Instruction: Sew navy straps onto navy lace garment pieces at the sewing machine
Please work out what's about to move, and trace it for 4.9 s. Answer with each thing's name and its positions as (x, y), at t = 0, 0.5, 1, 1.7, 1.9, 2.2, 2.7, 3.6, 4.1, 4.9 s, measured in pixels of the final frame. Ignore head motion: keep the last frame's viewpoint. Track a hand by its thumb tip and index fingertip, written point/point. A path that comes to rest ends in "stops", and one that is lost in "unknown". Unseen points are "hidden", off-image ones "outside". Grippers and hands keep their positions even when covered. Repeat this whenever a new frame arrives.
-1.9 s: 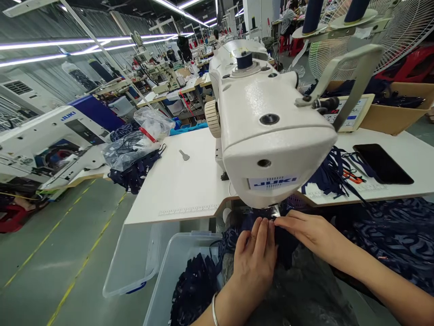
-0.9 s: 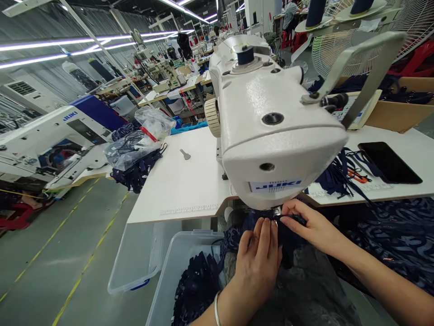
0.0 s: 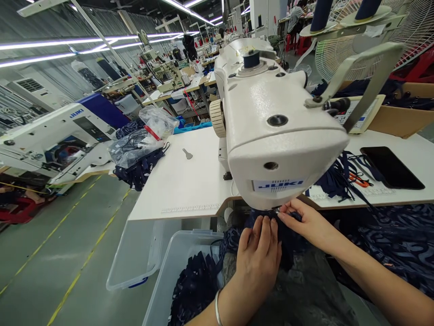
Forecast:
left hand: (276, 241)/(276, 222) (279, 232)/(275, 215) (277, 244)/(278, 224) (274, 245)/(279, 224) (277, 243)/(279, 224) (279, 241)/(277, 222) (276, 233)/(275, 216) stops
right hand: (279, 212)/(281, 215) (278, 206)/(277, 207) (280, 215)/(275, 215) (277, 215)/(293, 224) (277, 214)/(291, 223) (281, 209)/(283, 213) (278, 204)/(280, 204) (277, 202)/(277, 202) stops

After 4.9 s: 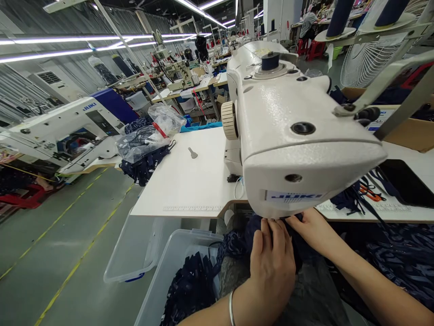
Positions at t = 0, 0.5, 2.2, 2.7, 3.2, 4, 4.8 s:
navy lace garment piece: (271, 234) (271, 235) hidden hidden hidden outside (255, 291)
small metal thread snips: hidden hidden hidden hidden (324, 212) (289, 274) (283, 258)
right hand: (283, 209)/(282, 209) (283, 210)/(281, 207) (302, 180)/(295, 178) (298, 203)/(296, 199) (321, 220)/(317, 215) (283, 273)/(277, 279) (279, 262)/(287, 278)

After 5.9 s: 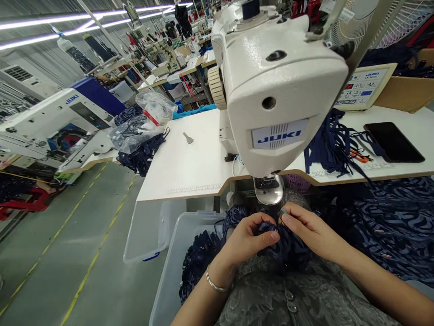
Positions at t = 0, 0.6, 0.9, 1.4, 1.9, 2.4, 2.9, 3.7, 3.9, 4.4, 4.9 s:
small metal thread snips: (281, 215) (283, 221) (282, 221) (281, 224) (280, 224) (285, 222) stops
left hand: (282, 235)/(275, 230) (281, 228)/(280, 225) (281, 227)/(279, 225) (278, 227)/(278, 227) (282, 231)/(281, 233) stops
right hand: (281, 213)/(289, 227) (284, 223)/(297, 237) (283, 223)/(295, 236) (282, 227)/(291, 237) (281, 228)/(293, 240) (285, 226)/(299, 238) (285, 229)/(298, 241) (285, 226)/(299, 239) (285, 227)/(300, 239) stops

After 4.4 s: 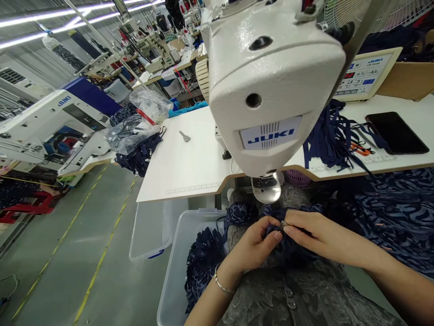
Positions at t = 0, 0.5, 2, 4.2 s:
navy lace garment piece: (279, 235) (280, 236) (279, 236) (276, 223)
small metal thread snips: (283, 224) (284, 225) (282, 224) (290, 204)
left hand: (281, 232)/(282, 231) (281, 232)/(282, 232) (282, 232)/(283, 231) (221, 162)/(219, 160)
right hand: (283, 229)/(299, 239) (285, 229)/(299, 241) (284, 228)/(299, 241) (293, 204)/(293, 207)

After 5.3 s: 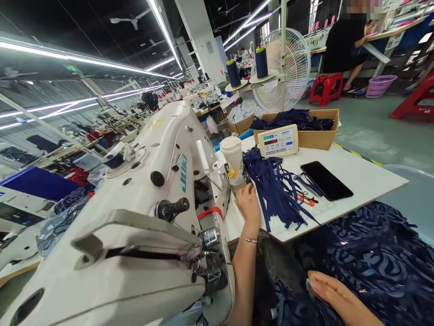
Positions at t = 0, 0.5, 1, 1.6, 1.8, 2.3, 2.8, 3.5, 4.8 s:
navy lace garment piece: (298, 306) (289, 321) outside outside outside outside (266, 319) outside outside
small metal thread snips: hidden (268, 274) (248, 207) (243, 223) hidden hidden hidden hidden hidden
left hand: (253, 189)/(254, 185) (275, 311)/(281, 309) outside/(261, 325) outside outside outside outside outside outside

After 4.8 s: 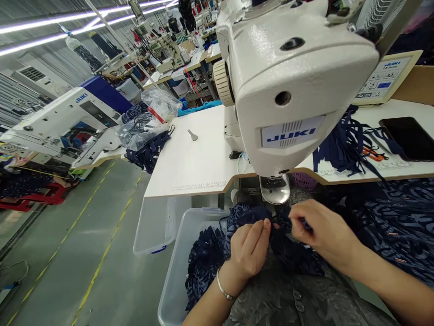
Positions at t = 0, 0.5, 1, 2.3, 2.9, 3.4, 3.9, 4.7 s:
navy lace garment piece: (275, 234) (278, 235) (284, 233) (282, 241) (269, 206) (281, 206) (283, 204) (284, 203)
left hand: (263, 231)/(272, 221) (264, 230)/(273, 220) (287, 230)/(281, 226) (272, 216)/(275, 220) (246, 179)/(248, 178) (287, 220)/(280, 193) (284, 209)/(277, 188) (287, 199)/(276, 181)
right hand: (295, 217)/(292, 224) (288, 231)/(278, 229) (299, 225)/(284, 211) (300, 220)/(304, 227) (279, 183)/(287, 181) (285, 178)/(285, 180) (283, 174)/(284, 174) (282, 171)/(282, 171)

